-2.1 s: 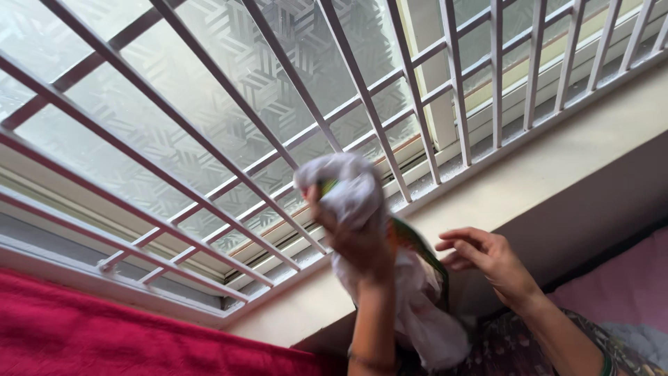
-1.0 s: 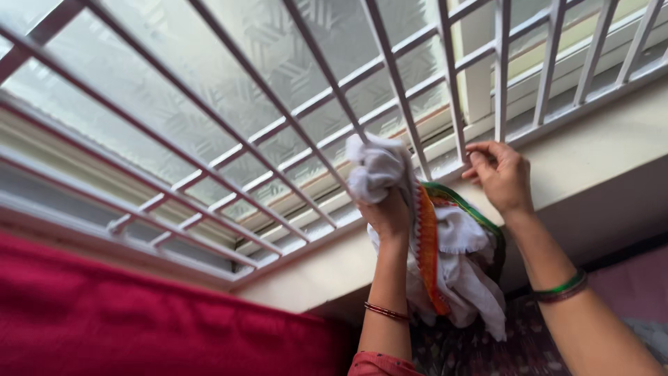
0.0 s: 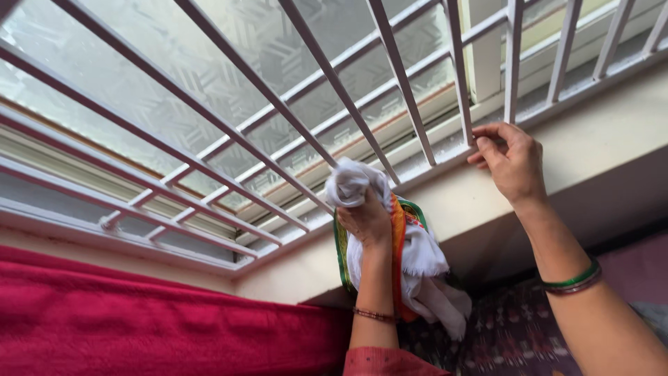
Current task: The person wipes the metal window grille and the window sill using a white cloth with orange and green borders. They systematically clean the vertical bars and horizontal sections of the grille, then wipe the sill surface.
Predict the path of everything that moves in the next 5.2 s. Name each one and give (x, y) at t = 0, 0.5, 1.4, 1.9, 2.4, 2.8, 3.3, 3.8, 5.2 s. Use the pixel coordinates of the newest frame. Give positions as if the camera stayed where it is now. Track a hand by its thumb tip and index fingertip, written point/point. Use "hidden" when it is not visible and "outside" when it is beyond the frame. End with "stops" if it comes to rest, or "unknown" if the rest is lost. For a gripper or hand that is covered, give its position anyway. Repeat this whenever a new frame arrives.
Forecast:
white cloth with orange and green borders: (402, 240) (349, 264) (375, 283) (338, 261) (349, 280) (313, 265) (327, 284) (299, 303) (294, 300)
left hand: (362, 178)/(344, 174) (310, 222)/(301, 221) (336, 239)/(319, 234) (269, 194)/(264, 195) (314, 240)/(290, 232) (235, 212)/(216, 219) (290, 237)/(280, 232) (235, 265)/(214, 274) (259, 267)/(256, 259)
right hand: (481, 138)/(475, 133) (482, 138)/(476, 135) (490, 138)/(483, 134) (484, 142)/(479, 137) (497, 136)/(489, 129) (489, 139)/(482, 134) (488, 135)/(482, 132) (493, 130)/(489, 129) (492, 131)/(486, 129)

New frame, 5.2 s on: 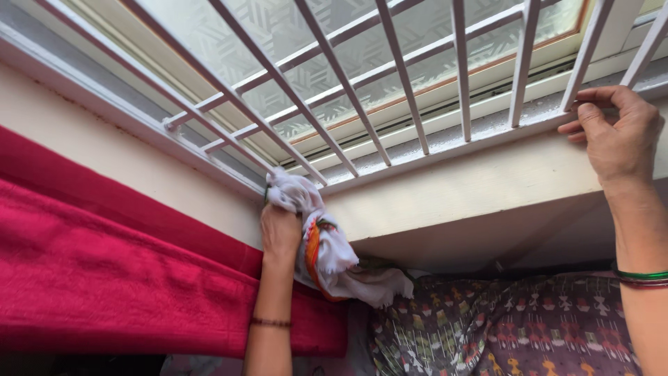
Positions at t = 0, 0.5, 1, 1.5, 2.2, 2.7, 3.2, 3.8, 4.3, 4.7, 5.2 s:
white cloth with orange and green borders: (322, 242) (313, 245) (309, 252) (313, 240) (284, 275) (284, 269) (308, 243) (306, 248) (337, 241) (339, 235) (334, 237)
left hand: (294, 204)/(293, 196) (286, 193)/(280, 189) (292, 213)/(285, 207) (292, 210)/(288, 204) (276, 266)/(287, 252) (274, 251)/(280, 238) (290, 198)/(282, 190) (286, 213)/(282, 202) (326, 213)/(312, 199) (322, 189)/(315, 184) (315, 197)/(310, 187)
right hand: (585, 105)/(578, 102) (586, 107)/(577, 104) (574, 108)/(575, 102) (581, 107)/(578, 101) (596, 99)/(587, 93) (601, 98)/(592, 90) (603, 104)/(601, 94) (593, 106)/(590, 100) (595, 102)/(588, 103) (597, 105)/(589, 100) (596, 108)/(591, 103)

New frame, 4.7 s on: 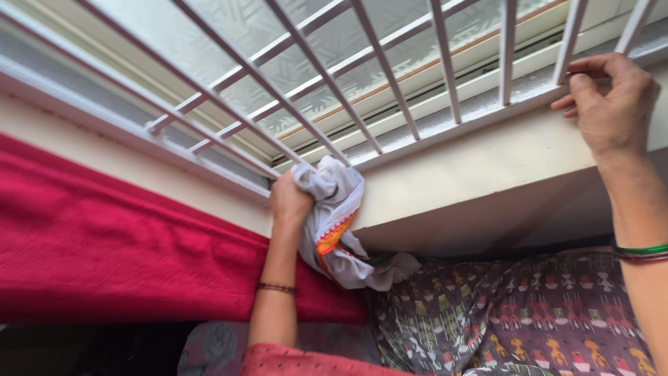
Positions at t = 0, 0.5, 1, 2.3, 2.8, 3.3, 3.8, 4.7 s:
white cloth with orange and green borders: (334, 222) (329, 225) (310, 235) (353, 222) (346, 228) (363, 230) (397, 211) (439, 213)
left hand: (313, 179)/(307, 174) (308, 187)/(302, 178) (309, 208)/(309, 200) (332, 182)/(330, 170) (336, 205)/(327, 193) (364, 202)/(350, 181) (366, 169)/(363, 163) (403, 178)/(401, 155)
right hand: (579, 71)/(572, 67) (580, 74)/(574, 70) (583, 72)/(573, 72) (578, 76)/(576, 73) (578, 81)/(576, 75) (577, 82)/(574, 76) (573, 74)/(572, 68) (568, 79)/(567, 75)

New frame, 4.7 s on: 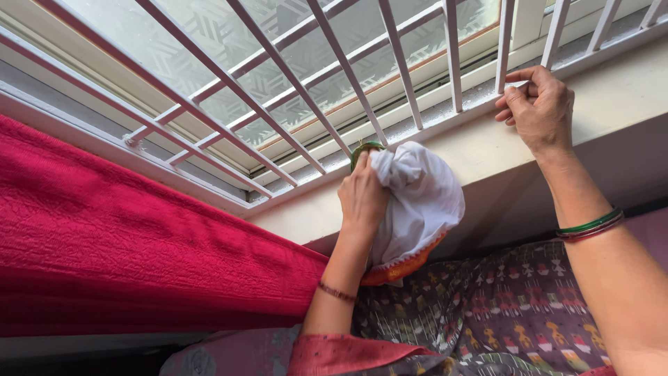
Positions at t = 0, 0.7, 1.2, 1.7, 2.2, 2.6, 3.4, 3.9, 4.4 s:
white cloth with orange and green borders: (410, 209) (413, 204) (402, 254) (430, 281) (423, 279) (578, 279) (512, 175) stops
left hand: (375, 178)/(372, 156) (374, 160)/(374, 156) (424, 254)/(430, 239) (456, 323)/(462, 297) (466, 319)/(472, 287) (434, 235)/(430, 213) (361, 176)/(364, 174) (356, 175)/(359, 175) (357, 175)/(359, 177)
right hand: (510, 85)/(508, 82) (508, 88)/(511, 82) (523, 92)/(516, 85) (469, 316)/(447, 290) (493, 333)/(488, 311) (660, 245)/(611, 231) (459, 129)/(477, 114) (465, 116)/(481, 94) (480, 122)/(489, 107)

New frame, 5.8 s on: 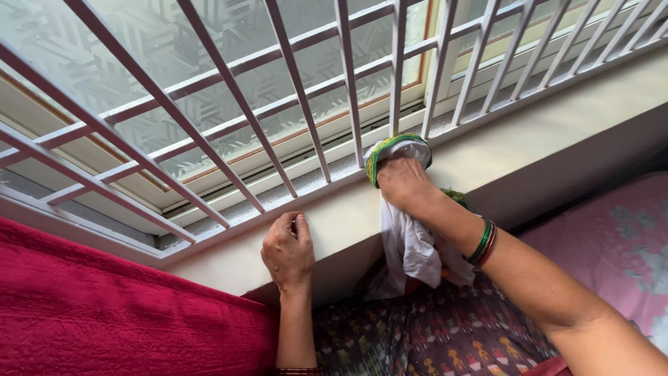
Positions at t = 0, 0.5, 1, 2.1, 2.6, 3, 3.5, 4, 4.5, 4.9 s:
white cloth with orange and green borders: (415, 225) (406, 221) (410, 217) (381, 232) (379, 237) (359, 247) (389, 252) (454, 221) (454, 212) (467, 211)
left hand: (298, 215)/(299, 216) (297, 214)/(296, 215) (296, 216)/(297, 219) (297, 218)/(296, 220) (290, 216)/(291, 216) (296, 214)/(296, 213) (294, 214)/(295, 213) (289, 214)/(290, 212) (290, 211)/(287, 209) (311, 216)/(314, 211)
right hand: (388, 179)/(389, 179) (372, 176)/(378, 173) (376, 170)/(384, 168) (339, 187)/(343, 183) (347, 190)/(350, 192) (312, 204)/(313, 201) (356, 206)/(352, 207) (441, 153)/(445, 140) (428, 139)/(441, 131) (471, 151)/(460, 141)

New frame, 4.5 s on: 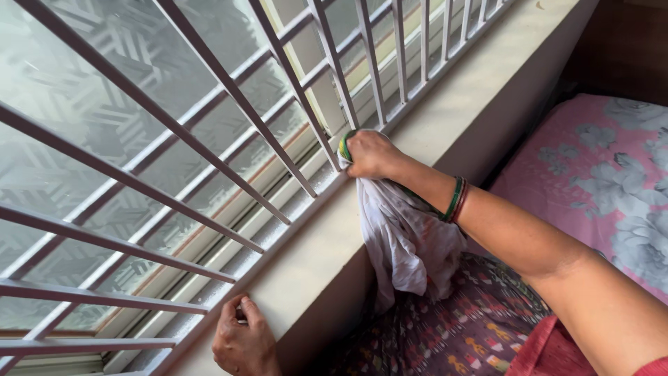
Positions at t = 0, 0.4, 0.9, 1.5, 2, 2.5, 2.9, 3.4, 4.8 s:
white cloth with orange and green borders: (402, 222) (407, 224) (425, 259) (417, 258) (409, 200) (410, 191) (412, 190) (409, 178) (408, 180)
left hand: (245, 301)/(243, 298) (267, 297)/(269, 289) (386, 256)/(389, 245) (350, 217)/(352, 195) (402, 220)/(373, 170) (401, 222)/(393, 181) stops
right hand: (348, 168)/(357, 155) (384, 169)/(371, 163) (433, 216)/(412, 210) (464, 272)/(461, 265) (381, 141)/(382, 95) (391, 140)/(395, 120) (411, 126)/(411, 109) (391, 85)/(408, 72) (372, 90)/(381, 89)

